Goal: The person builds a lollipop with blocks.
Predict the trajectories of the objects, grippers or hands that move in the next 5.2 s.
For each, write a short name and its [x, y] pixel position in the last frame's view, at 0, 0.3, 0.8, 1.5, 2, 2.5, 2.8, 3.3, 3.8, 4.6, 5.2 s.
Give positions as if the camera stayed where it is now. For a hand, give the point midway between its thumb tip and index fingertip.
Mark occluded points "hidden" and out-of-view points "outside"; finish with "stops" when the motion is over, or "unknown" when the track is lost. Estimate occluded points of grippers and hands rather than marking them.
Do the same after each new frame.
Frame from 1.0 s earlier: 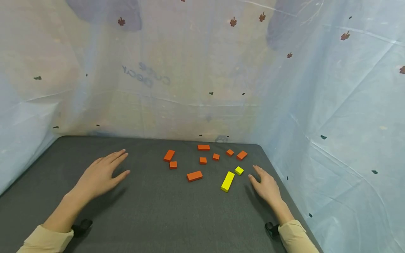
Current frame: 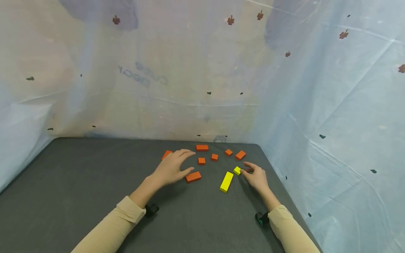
long yellow block: [227, 182] [227, 182] [227, 182] [227, 182] [225, 182] [218, 178] [204, 176] [179, 183] [168, 203] [165, 213] [166, 214]
small yellow block: [238, 171] [238, 171] [237, 170] [238, 170] [237, 169] [232, 162] [220, 157] [197, 159] [179, 175] [168, 192] [167, 193]
left hand: [192, 162] [208, 169] [219, 179] [226, 183] [224, 184] [216, 181] [201, 180] [175, 187] [165, 207] [163, 218] [162, 218]
right hand: [240, 167] [238, 169] [235, 171] [235, 171] [234, 170] [229, 163] [217, 159] [195, 160] [176, 177] [165, 192] [165, 193]

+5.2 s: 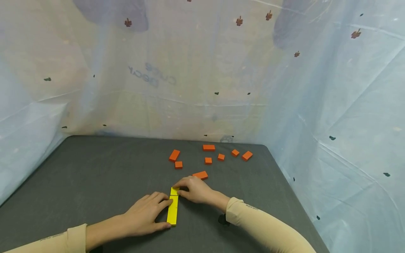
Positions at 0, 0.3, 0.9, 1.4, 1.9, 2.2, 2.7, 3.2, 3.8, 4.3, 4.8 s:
rectangular orange block: [201, 175] [201, 175] [201, 175] [201, 175] [201, 175] [200, 176] [200, 178] [195, 177] [178, 182] [175, 185] [175, 185]
right hand: [172, 191] [172, 192] [171, 192] [174, 189] [198, 173] [200, 174] [201, 178] [196, 179] [180, 183] [176, 187] [177, 187]

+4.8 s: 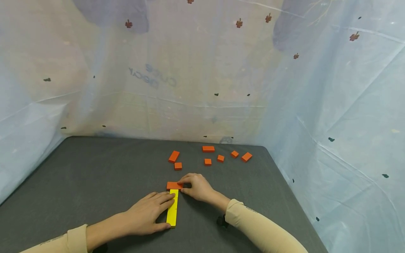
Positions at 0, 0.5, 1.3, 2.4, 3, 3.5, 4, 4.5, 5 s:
small square orange block: [178, 166] [178, 166] [178, 166] [177, 172] [173, 177] stops
right hand: [176, 188] [176, 186] [176, 165] [174, 172] [171, 177] [170, 178] [169, 178] [169, 177] [184, 166]

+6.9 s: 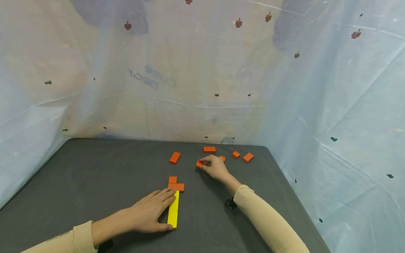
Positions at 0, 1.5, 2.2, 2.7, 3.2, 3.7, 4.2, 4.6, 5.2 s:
small square orange block: [200, 164] [180, 179] stops
right hand: [196, 165] [177, 179] [177, 179] [177, 179] [178, 179] [181, 177] [175, 189] [169, 195] unknown

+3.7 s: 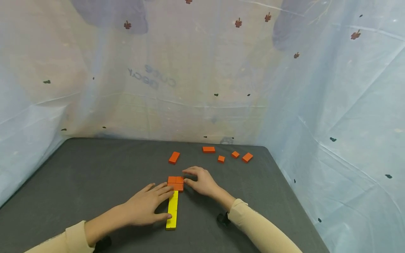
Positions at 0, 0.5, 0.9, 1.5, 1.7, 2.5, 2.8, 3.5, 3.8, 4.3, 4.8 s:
rectangular orange block: [174, 157] [174, 157] [174, 157] [175, 157] [175, 157] [169, 161] [163, 168] [162, 175] stops
left hand: [170, 205] [168, 172] [169, 159] [172, 159] [172, 159] [166, 162] [159, 169] [159, 177] stops
right hand: [180, 177] [175, 189] [168, 195] unknown

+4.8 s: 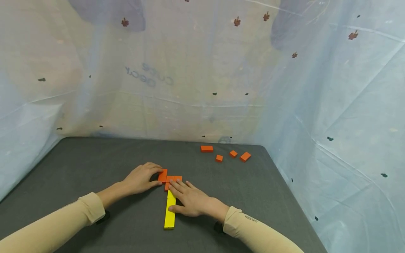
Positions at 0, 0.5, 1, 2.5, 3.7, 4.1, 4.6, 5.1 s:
rectangular orange block: [246, 156] [246, 156] [246, 156] [244, 157] [211, 157] [198, 166] [190, 175] [187, 176]
left hand: [159, 178] [159, 178] [163, 189] [173, 199] unknown
right hand: [165, 198] [165, 198] [179, 176] [241, 156] [207, 158] [194, 168] [186, 176] [183, 178]

